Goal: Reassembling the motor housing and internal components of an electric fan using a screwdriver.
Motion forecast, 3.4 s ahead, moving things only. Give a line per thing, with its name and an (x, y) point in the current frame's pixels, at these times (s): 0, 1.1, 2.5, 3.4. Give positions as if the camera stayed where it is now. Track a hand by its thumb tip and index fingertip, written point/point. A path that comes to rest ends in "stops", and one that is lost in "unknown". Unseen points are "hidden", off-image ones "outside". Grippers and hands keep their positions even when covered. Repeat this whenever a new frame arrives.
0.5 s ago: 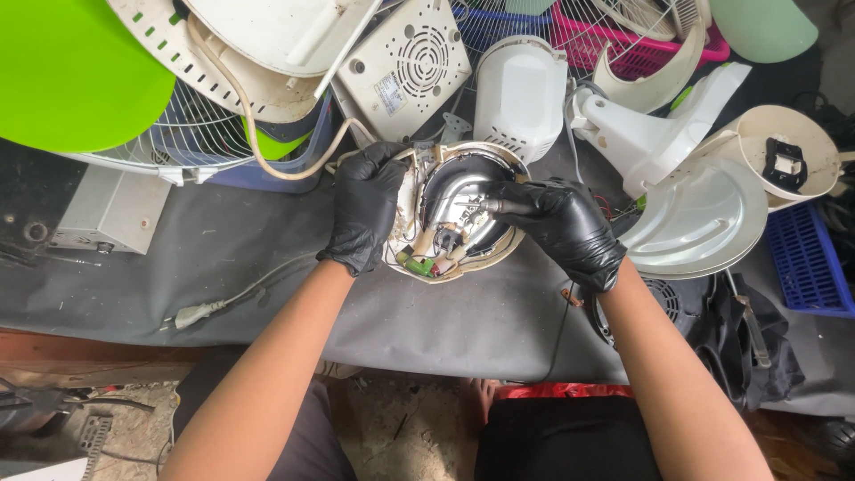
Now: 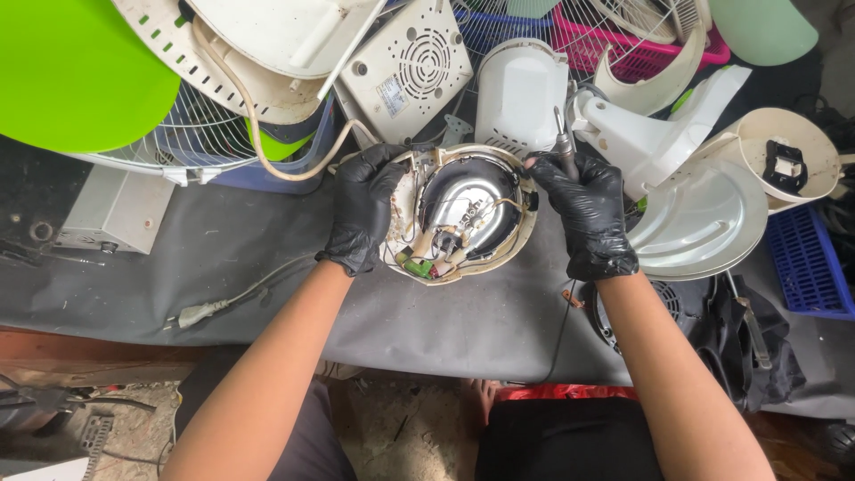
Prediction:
metal screwdriver: (564, 143) (552, 169) (519, 183) (510, 182)
right hand: (520, 156)/(535, 164) (525, 177)/(528, 174) (507, 185)/(517, 170) (507, 194)/(514, 167)

